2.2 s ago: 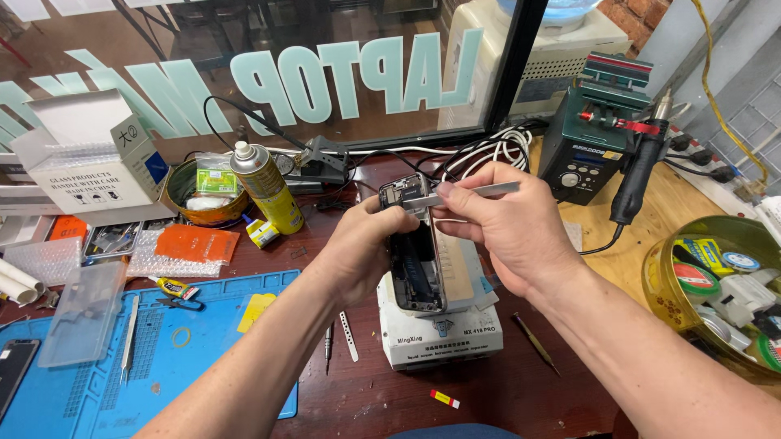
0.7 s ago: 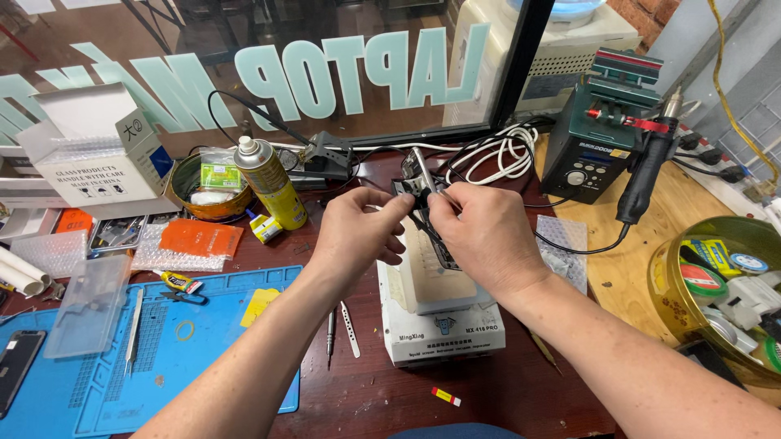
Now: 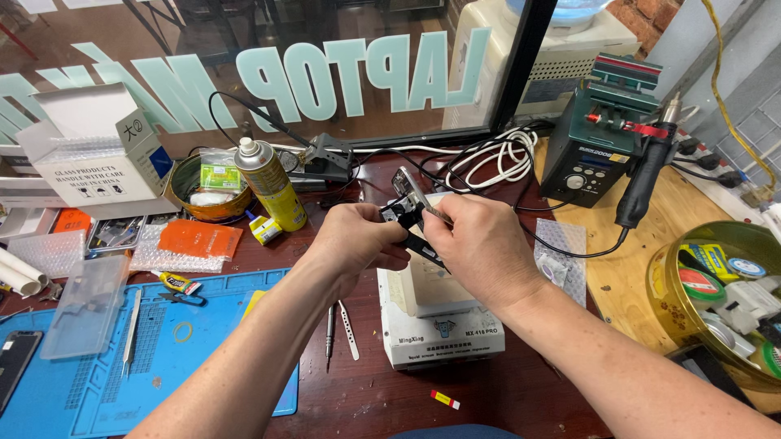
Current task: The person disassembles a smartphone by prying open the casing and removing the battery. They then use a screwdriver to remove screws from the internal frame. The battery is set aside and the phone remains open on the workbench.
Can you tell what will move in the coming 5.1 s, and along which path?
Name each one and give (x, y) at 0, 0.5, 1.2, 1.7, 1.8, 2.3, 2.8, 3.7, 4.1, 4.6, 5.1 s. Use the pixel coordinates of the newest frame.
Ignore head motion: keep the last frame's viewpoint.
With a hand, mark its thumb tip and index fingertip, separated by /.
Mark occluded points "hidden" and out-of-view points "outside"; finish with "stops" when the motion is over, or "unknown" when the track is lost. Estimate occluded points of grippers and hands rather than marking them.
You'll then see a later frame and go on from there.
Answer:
opened smartphone chassis: (422, 215) (431, 225) (424, 223) (407, 225) (408, 225) (404, 225) (405, 222) (404, 227) (377, 260) (388, 242) (418, 244)
black L-shaped phone battery: (410, 228) (410, 226) (429, 210) (412, 212) (413, 213) (414, 214) (431, 195) (438, 201) (548, 79) (533, 168) (562, 239)
flat metal pry tool: (422, 195) (436, 190) (480, 199) (471, 196) (470, 195) (460, 192) (476, 186) (481, 191) (606, 89) (577, 205) (610, 272)
left hand: (403, 230)/(401, 231) (401, 230)/(399, 230) (334, 152)/(417, 174) (346, 153)/(416, 167) (349, 154)/(416, 174) (348, 145)/(411, 146) (355, 142)/(413, 147) (359, 143)/(417, 151) (330, 190)/(386, 189) (341, 176)/(398, 190) (387, 182)/(416, 197)
right hand: (425, 213)/(436, 220) (440, 206)/(453, 223) (449, 195)/(448, 218) (439, 201)/(429, 189) (438, 205)/(428, 196) (425, 203)/(429, 213) (445, 187)/(446, 205) (453, 192)/(460, 211) (569, 63)/(561, 87) (555, 161)/(570, 176) (586, 230)/(589, 238)

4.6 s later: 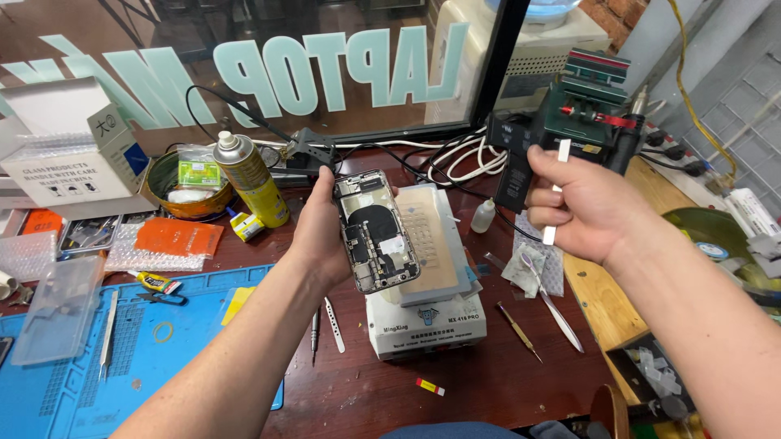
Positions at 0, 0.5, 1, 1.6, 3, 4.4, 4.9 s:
opened smartphone chassis: (375, 232) (405, 234) (409, 242) stops
black L-shaped phone battery: (514, 156) (543, 225) (536, 236) (479, 210) (163, 229) (109, 278) (139, 303)
flat metal pry tool: (556, 191) (590, 256) (581, 265) (543, 220) (236, 233) (156, 269) (185, 281)
left hand: (327, 167)/(384, 180) (374, 174)/(402, 189) (388, 192)/(387, 198) (439, 189)/(447, 201) (124, 236)/(179, 221) (115, 265)/(145, 260) (135, 293)/(149, 290)
right hand: (535, 149)/(549, 164) (565, 216)/(568, 224) (557, 224)/(555, 233) (500, 201)/(504, 209) (202, 214)/(207, 217) (141, 277)/(146, 280) (160, 284)/(174, 285)

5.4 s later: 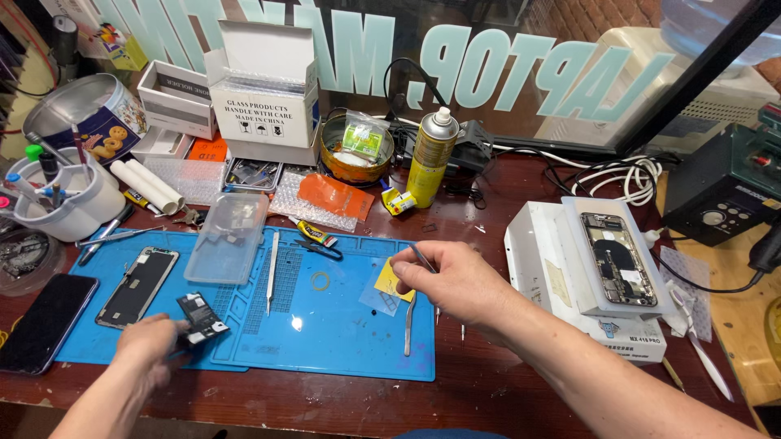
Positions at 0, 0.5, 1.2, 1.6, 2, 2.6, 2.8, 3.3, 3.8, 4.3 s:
opened smartphone chassis: (617, 259) (617, 259) (617, 259) (617, 259) (617, 259) (624, 261) (648, 242) (753, 179) outside (772, 184)
flat metal pry tool: (425, 262) (497, 346) (486, 329) stops
left hand: (185, 325)/(174, 316) (319, 271)/(320, 265) (439, 284)/(438, 280) (565, 262)/(568, 262) (569, 272)/(572, 269) (584, 265)/(586, 269) (599, 247)/(605, 253) (671, 183)/(685, 186) (680, 181)/(696, 184) (703, 211)/(685, 204)
right hand: (401, 270)/(394, 274) (484, 331)/(483, 331) (576, 274)/(570, 269) (655, 272)/(642, 262) (649, 280)/(634, 272) (639, 284)/(623, 274) (667, 251)/(639, 250) (773, 181)/(728, 180) outside/(756, 175) outside/(745, 182)

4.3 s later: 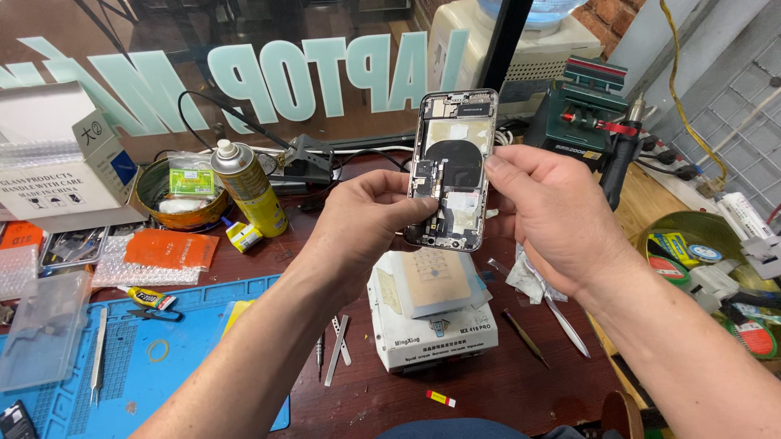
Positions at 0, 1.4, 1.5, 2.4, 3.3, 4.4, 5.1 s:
opened smartphone chassis: (450, 171) (439, 178) (438, 180) (433, 184) (434, 188) (435, 185) (424, 197)
left hand: (433, 203)/(429, 195) (419, 209)/(423, 202) (418, 211)/(421, 202) (413, 211)/(415, 201) (368, 188)/(403, 202) (405, 222)/(412, 211) (391, 204)/(410, 195)
right hand: (491, 160)/(463, 164) (480, 165)/(451, 171) (479, 166)/(450, 172) (473, 169)/(445, 175) (475, 176)/(451, 183) (474, 173)/(449, 178) (460, 188)/(436, 196)

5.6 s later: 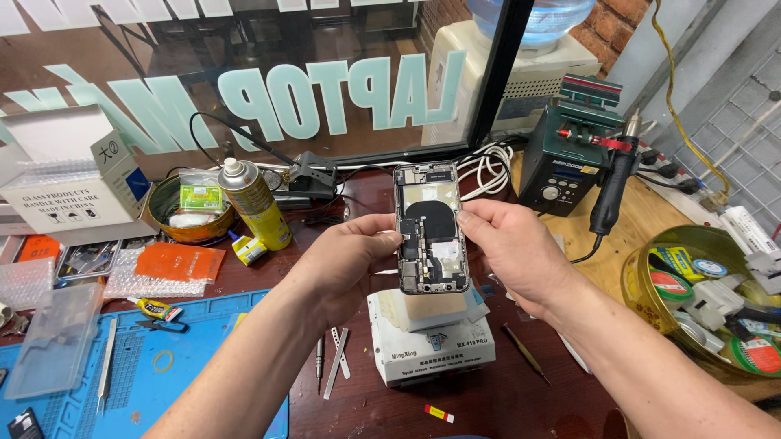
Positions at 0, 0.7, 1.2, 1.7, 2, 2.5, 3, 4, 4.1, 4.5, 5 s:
opened smartphone chassis: (431, 228) (432, 208) (434, 218) (434, 244) (430, 191) (416, 226) (441, 257) (432, 266) stops
left hand: (399, 233)/(414, 226) (398, 210)/(420, 200) (398, 221)/(419, 208) (394, 218)/(414, 213) (393, 251)/(410, 225) (393, 241)/(407, 234) (421, 254)/(437, 250) (407, 264)/(413, 267) (410, 267)/(415, 266) (406, 264)/(411, 259) (407, 268)/(403, 261)
right hand: (460, 213)/(438, 222) (475, 196)/(449, 200) (484, 190)/(455, 198) (484, 181)/(462, 191) (499, 190)/(473, 188) (465, 223)/(465, 204) (424, 235)/(424, 228) (453, 258)/(444, 259) (455, 258)/(446, 258) (452, 256)/(447, 250) (452, 260)/(450, 252)

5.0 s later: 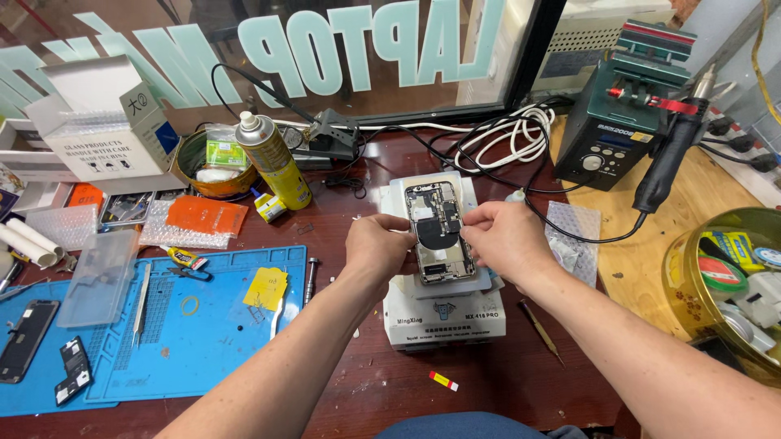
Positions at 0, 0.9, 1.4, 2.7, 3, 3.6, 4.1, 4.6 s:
left hand: (413, 236)/(411, 229) (411, 240)/(410, 232) (403, 240)/(412, 235) (411, 240)/(411, 236) (411, 244)/(409, 237) (413, 242)/(411, 238) (408, 239)/(410, 252) (236, 251)/(241, 262)
right hand: (462, 232)/(461, 223) (462, 232)/(461, 231) (464, 234)/(464, 229) (471, 239)/(465, 229) (470, 238)/(466, 228) (471, 239)/(468, 226) (417, 223)/(408, 224) (242, 240)/(240, 242)

